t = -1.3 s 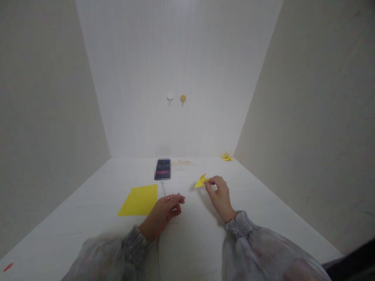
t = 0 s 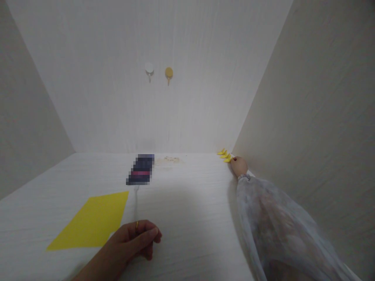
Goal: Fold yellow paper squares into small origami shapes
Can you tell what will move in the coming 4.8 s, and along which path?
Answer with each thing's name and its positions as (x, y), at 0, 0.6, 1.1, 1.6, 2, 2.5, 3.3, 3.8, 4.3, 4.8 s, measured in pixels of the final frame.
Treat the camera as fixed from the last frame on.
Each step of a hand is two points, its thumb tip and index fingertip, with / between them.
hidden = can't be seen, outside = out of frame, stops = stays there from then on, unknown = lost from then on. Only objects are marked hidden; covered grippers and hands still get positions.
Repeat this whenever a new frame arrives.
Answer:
yellow paper sheet: (93, 220) (93, 220) (93, 220) (93, 220) (96, 217) (91, 207) (153, 206) (160, 227) (160, 233) (160, 247)
left hand: (157, 229)/(158, 240) (158, 230)/(159, 241) (158, 228)/(159, 236) (119, 229)/(108, 209) (115, 227)/(108, 212) (84, 217)/(97, 208) (125, 216)/(141, 208) (141, 230)/(151, 219) (130, 223)/(147, 210) (150, 244)/(153, 222)
right hand: (233, 160)/(233, 161) (232, 160)/(234, 159) (235, 160)/(235, 161) (161, 212)/(160, 216) (119, 247)/(117, 253) (121, 254)/(115, 264) (165, 210)/(161, 201) (169, 228)/(161, 218) (171, 229)/(162, 227) (169, 229)/(161, 215)

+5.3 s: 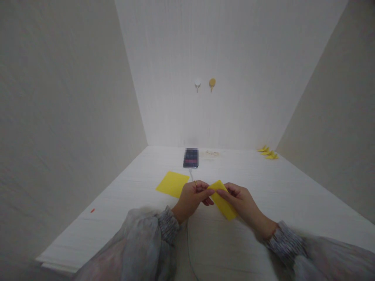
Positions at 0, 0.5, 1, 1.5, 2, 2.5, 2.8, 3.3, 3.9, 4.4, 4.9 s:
yellow paper sheet: (223, 200) (223, 201) (223, 206) (223, 205) (223, 205) (224, 207) (226, 207) (227, 209) (223, 202) (225, 204) (225, 204)
right hand: (218, 191)/(218, 195) (218, 191)/(223, 198) (221, 190)/(219, 194) (220, 190)/(221, 194) (219, 190)/(221, 195) (219, 188)/(218, 193) (222, 185)/(216, 189) (223, 185)/(220, 192) (220, 185)/(216, 193) stops

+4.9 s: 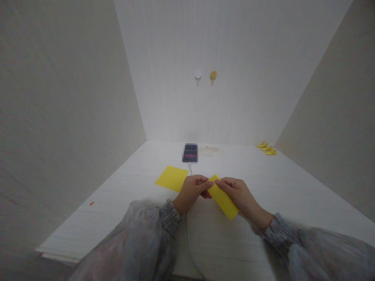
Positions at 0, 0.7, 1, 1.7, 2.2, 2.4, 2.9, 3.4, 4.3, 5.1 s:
yellow paper sheet: (223, 197) (223, 198) (223, 197) (220, 199) (218, 200) (215, 195) (210, 190) (211, 185) (211, 181) (212, 182)
left hand: (214, 182)/(211, 185) (213, 181)/(213, 186) (213, 181)/(213, 186) (214, 182)/(213, 184) (211, 181)/(209, 184) (209, 179)/(207, 182) (203, 175)/(202, 179) (204, 176)/(202, 175) (209, 175)/(211, 178) (212, 180)/(209, 183)
right hand: (217, 180)/(215, 189) (217, 182)/(217, 190) (216, 182)/(217, 190) (214, 184)/(215, 194) (213, 187)/(215, 196) (214, 186)/(215, 195) (218, 184)/(215, 194) (222, 179)/(219, 185) (213, 184)/(212, 191) (215, 182)/(216, 191)

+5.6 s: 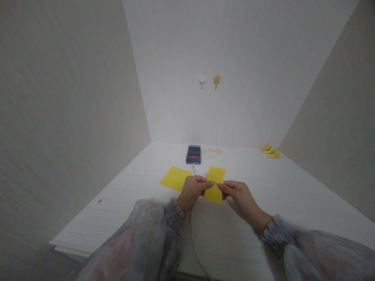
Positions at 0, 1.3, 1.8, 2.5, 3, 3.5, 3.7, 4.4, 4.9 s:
yellow paper sheet: (215, 185) (213, 192) (218, 185) (218, 191) (219, 185) (222, 189) (223, 187) (223, 187) (223, 190)
left hand: (215, 182)/(212, 185) (207, 172)/(207, 176) (215, 182)/(211, 182) (213, 181)/(214, 182) (216, 184)/(218, 184) (219, 188)/(216, 183) (218, 186)/(215, 184) stops
right hand: (219, 185)/(217, 191) (216, 190)/(214, 196) (221, 185)/(216, 183) (223, 186)/(217, 183) (229, 185)/(220, 179) (224, 181)/(221, 185) (226, 180)/(223, 184) (227, 181)/(223, 186) (227, 181)/(224, 188)

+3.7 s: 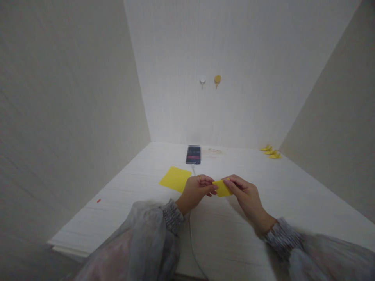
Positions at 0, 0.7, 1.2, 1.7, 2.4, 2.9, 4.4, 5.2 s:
yellow paper sheet: (223, 188) (223, 189) (223, 191) (224, 196) (222, 195) (218, 189) (218, 188) (219, 195)
left hand: (218, 187)/(215, 185) (217, 184)/(215, 184) (218, 186)/(215, 187) (221, 190)/(218, 193) (220, 188)/(217, 190) (216, 187)/(215, 191) stops
right hand: (226, 181)/(223, 185) (227, 182)/(223, 187) (227, 182)/(224, 189) (224, 184)/(223, 192) (222, 186)/(219, 190) (222, 185)/(218, 182) (222, 184)/(215, 184) (222, 185)/(220, 186)

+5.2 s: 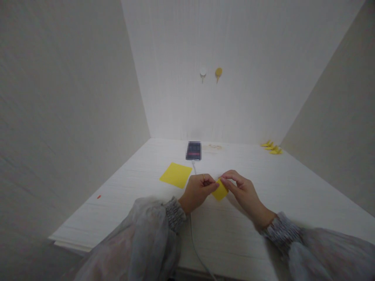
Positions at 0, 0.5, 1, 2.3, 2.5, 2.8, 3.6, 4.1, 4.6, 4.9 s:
yellow paper sheet: (220, 190) (222, 193) (224, 189) (223, 192) (222, 191) (220, 191) (215, 189) (215, 189) (213, 187) (216, 179)
left hand: (218, 184)/(216, 188) (221, 184)/(218, 187) (219, 182)/(218, 185) (219, 185)/(218, 186) (218, 183)/(217, 185) (217, 184)/(216, 185) (213, 175)/(213, 181) (213, 175)/(212, 181) (210, 173)/(208, 181) (210, 169)/(215, 175)
right hand: (223, 180)/(221, 181) (224, 179)/(222, 184) (223, 178)/(222, 184) (221, 180)/(221, 186) (221, 180)/(220, 187) (222, 181)/(221, 188) (221, 182)/(221, 190) (221, 182)/(227, 192) (214, 198)/(212, 177) (219, 187)/(214, 177)

